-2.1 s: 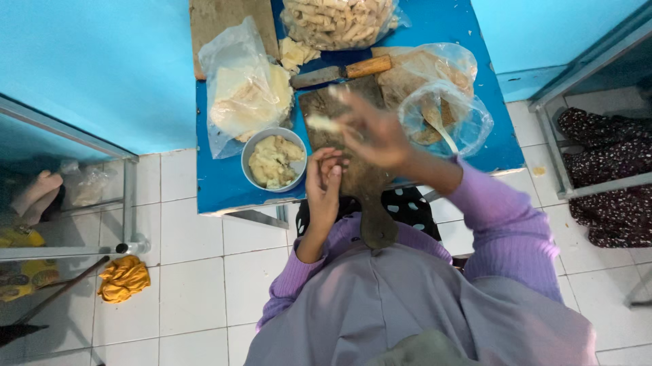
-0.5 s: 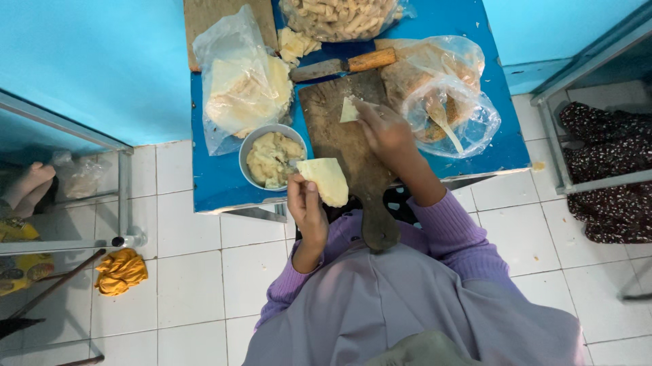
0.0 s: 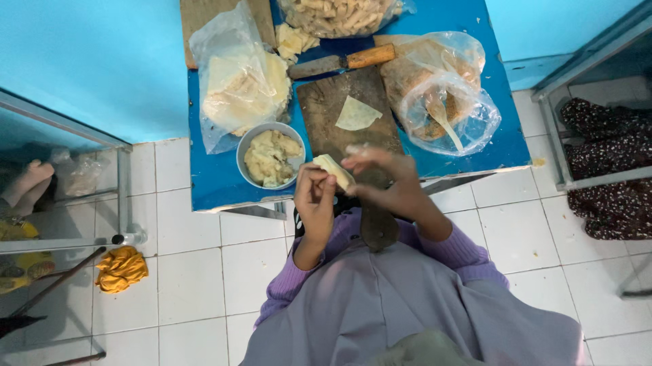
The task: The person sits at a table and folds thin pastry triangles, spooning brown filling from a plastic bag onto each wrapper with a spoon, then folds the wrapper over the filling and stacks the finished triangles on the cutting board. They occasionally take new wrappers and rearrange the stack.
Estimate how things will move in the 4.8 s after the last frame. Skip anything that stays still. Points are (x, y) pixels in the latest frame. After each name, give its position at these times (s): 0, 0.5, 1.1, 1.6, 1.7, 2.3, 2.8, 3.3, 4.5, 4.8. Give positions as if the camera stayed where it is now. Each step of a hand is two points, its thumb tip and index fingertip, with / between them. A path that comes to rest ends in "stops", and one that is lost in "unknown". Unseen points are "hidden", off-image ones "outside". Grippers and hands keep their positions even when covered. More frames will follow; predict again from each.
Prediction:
stack of pale pastry wrappers: (333, 172) (337, 178) (320, 187) (329, 177) (334, 173) (336, 178) (324, 180) (329, 178) (333, 172) (338, 178)
thin triangular pastry wrapper: hidden (354, 170) (350, 115) (361, 120) stops
thin triangular pastry wrapper: hidden hidden hidden hidden hidden (356, 172) (352, 127) (360, 135) stops
left hand: (332, 178)/(328, 178) (331, 180)/(328, 180) (306, 186)/(304, 185) (325, 181)/(321, 180) (329, 182)/(330, 180) (337, 181)/(328, 178) (319, 186)/(310, 180) (322, 182)/(315, 180) (337, 182)/(333, 177) (341, 185)/(336, 179)
right hand: (351, 185)/(356, 149) (361, 169)/(365, 135) (364, 127)/(361, 108) (347, 182)/(353, 146) (341, 195)/(349, 156) (366, 168)/(364, 140) (367, 133)/(364, 111) (364, 160)/(363, 131) (348, 193)/(351, 157) (354, 183)/(354, 153)

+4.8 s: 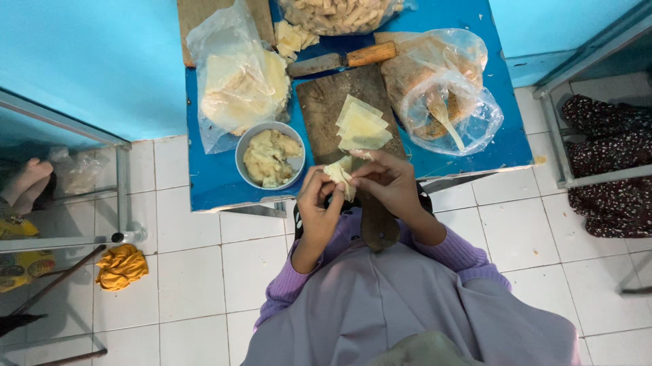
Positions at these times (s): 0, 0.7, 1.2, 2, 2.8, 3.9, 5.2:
stack of pale pastry wrappers: (338, 177) (321, 182) (322, 181) (345, 179) (323, 182) (345, 191) (327, 180)
thin triangular pastry wrapper: hidden (398, 126) (358, 135) (363, 137) hidden hidden hidden
thin triangular pastry wrapper: hidden hidden hidden hidden hidden (368, 172) (358, 152)
left hand: (341, 184)/(336, 178) (307, 190)/(304, 178) (310, 188)/(306, 180) (343, 189)/(340, 187) (312, 187)/(308, 183) (337, 187)/(332, 184) (317, 184)/(314, 181)
right hand: (354, 182)/(354, 151) (406, 127)/(419, 109) (369, 154)/(368, 137) (364, 178)/(368, 153) (374, 160)/(375, 145) (381, 168)/(383, 143) (357, 173)/(348, 150)

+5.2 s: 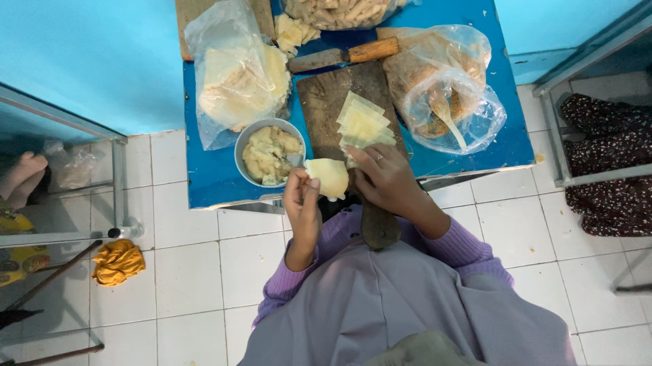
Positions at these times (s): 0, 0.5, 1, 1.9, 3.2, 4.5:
stack of pale pastry wrappers: (327, 177) (329, 177) (335, 174) (357, 178) (381, 198) (347, 178)
thin triangular pastry wrapper: hidden (366, 166) (370, 159) (373, 147) hidden hidden
left hand: (316, 181)/(313, 179) (318, 181)/(314, 178) (322, 180)/(322, 177) (346, 177)/(343, 179) (366, 197)/(362, 190) (334, 178)/(335, 171)
right hand: (357, 171)/(349, 147) (381, 160)/(383, 134) (376, 157)/(384, 130) (372, 176)/(377, 146) (387, 197)/(377, 164) (363, 171)/(356, 146)

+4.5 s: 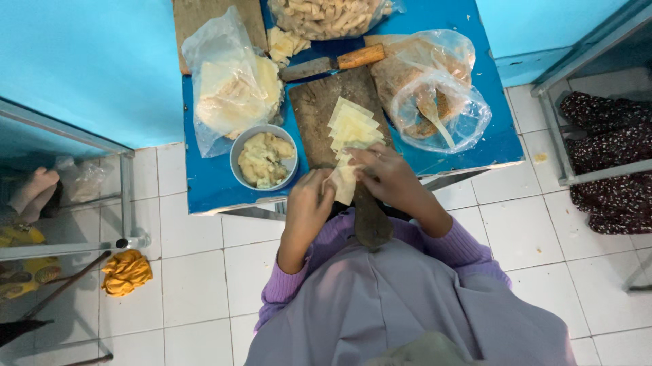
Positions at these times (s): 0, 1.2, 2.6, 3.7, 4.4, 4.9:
stack of pale pastry wrappers: (343, 181) (362, 165) (362, 171) (351, 180) (363, 174) (356, 177)
left hand: (330, 181)/(332, 174) (339, 172)/(342, 159) (344, 174)/(345, 163) (336, 179)/(351, 173) (353, 180)/(354, 165) (321, 187)/(290, 167)
right hand: (358, 174)/(350, 150) (384, 153)/(384, 138) (382, 163)/(379, 139) (364, 177)/(366, 149) (375, 168)/(377, 144) (375, 168)/(380, 145)

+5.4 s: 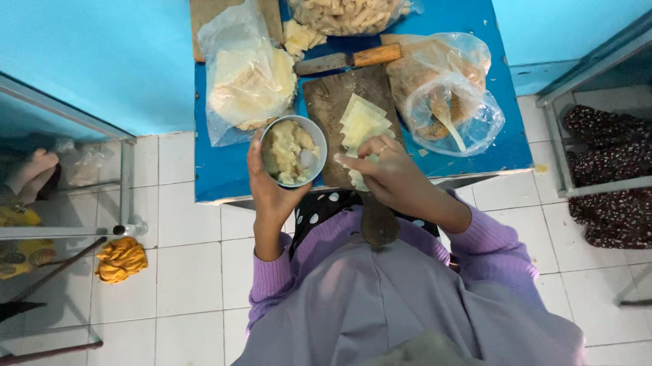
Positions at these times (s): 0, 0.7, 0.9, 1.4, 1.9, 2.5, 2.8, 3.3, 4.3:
left hand: (313, 173)/(257, 136) (315, 173)/(281, 147) stops
right hand: (366, 175)/(338, 159) (338, 179)/(316, 169) (337, 175)/(315, 165) (342, 172)/(320, 164) (327, 176)/(310, 163) (338, 169)/(316, 158) (340, 174)/(321, 159) (338, 169)/(318, 155) (342, 163)/(327, 150)

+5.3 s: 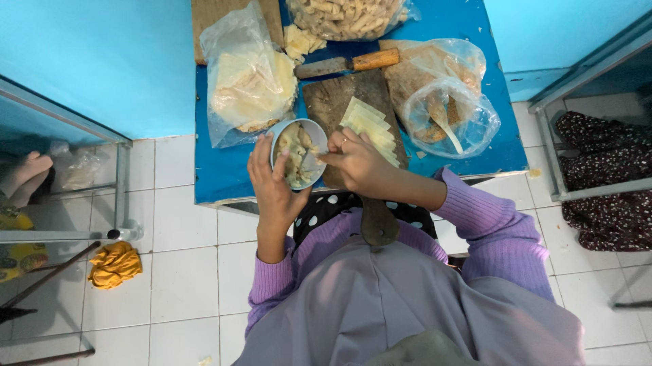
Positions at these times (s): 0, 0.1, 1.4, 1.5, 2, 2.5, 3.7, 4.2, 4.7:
bowl of pale paste: (298, 154) (299, 154) (279, 149) (274, 151) stops
left hand: (312, 176)/(285, 149) (312, 176)/(286, 149) (304, 174)/(245, 139) (300, 176)/(241, 142) (365, 197)/(368, 176) stops
right hand: (340, 171)/(319, 158) (341, 170)/(322, 159) (390, 150)/(366, 141) (397, 152)/(375, 143) (391, 171)/(366, 158) (392, 163)/(383, 147) (392, 142)/(361, 134) (386, 119)/(354, 114) (382, 114)/(347, 95)

